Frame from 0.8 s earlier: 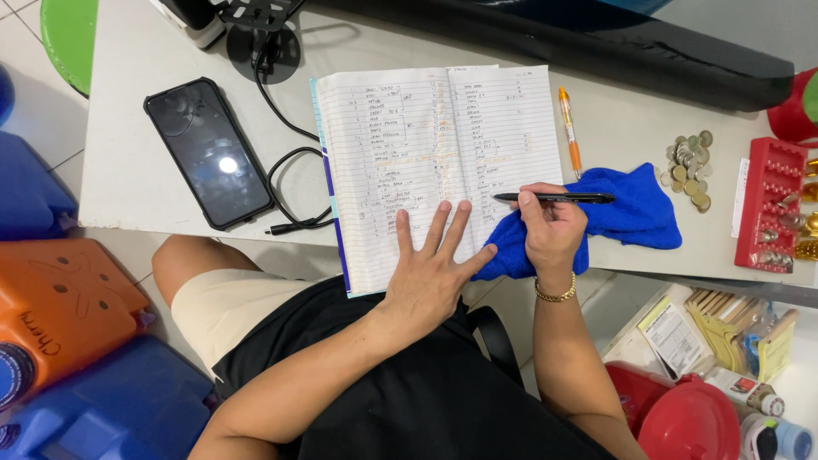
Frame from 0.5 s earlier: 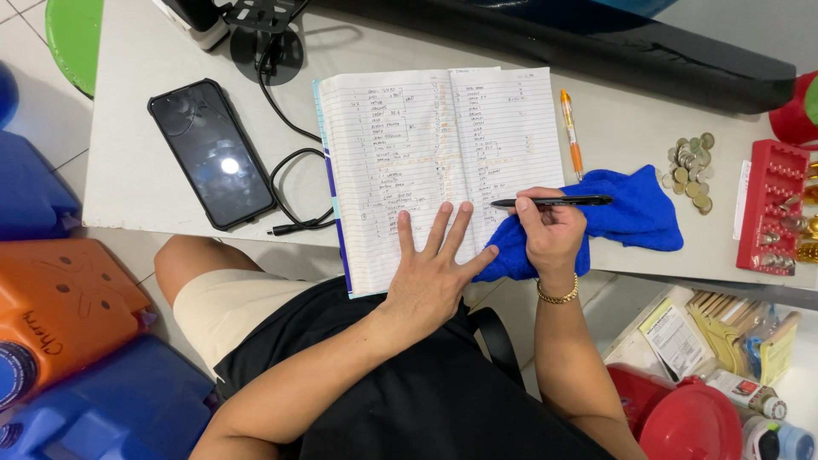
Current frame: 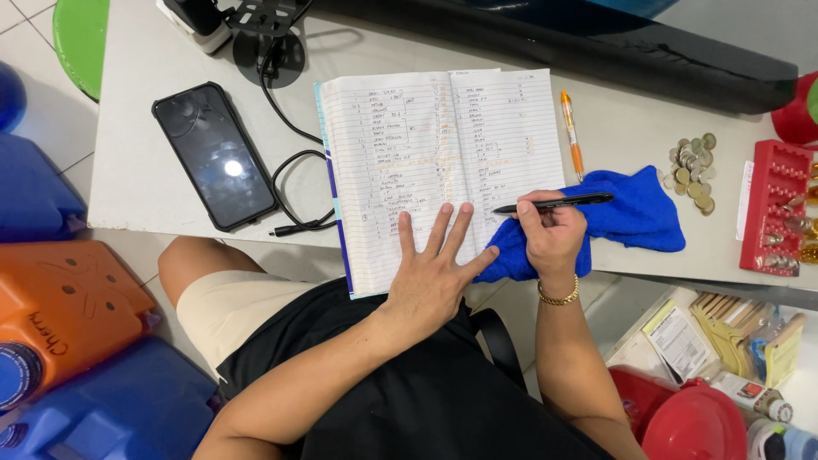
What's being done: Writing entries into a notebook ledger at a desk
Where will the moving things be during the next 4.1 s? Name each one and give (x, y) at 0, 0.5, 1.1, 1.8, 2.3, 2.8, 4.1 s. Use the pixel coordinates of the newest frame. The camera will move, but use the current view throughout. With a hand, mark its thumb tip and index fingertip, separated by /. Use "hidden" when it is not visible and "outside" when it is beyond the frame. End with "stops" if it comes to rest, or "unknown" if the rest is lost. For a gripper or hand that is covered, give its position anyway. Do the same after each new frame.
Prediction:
black pen: (553, 203) (553, 205) (550, 219) (539, 211) (536, 215) (535, 216) (540, 263)
right hand: (522, 201)/(523, 201) (520, 203)/(521, 206) (501, 195)/(516, 197) (501, 192)/(513, 215) (499, 197)/(513, 221) (499, 203)/(517, 227) (506, 242)/(518, 236)

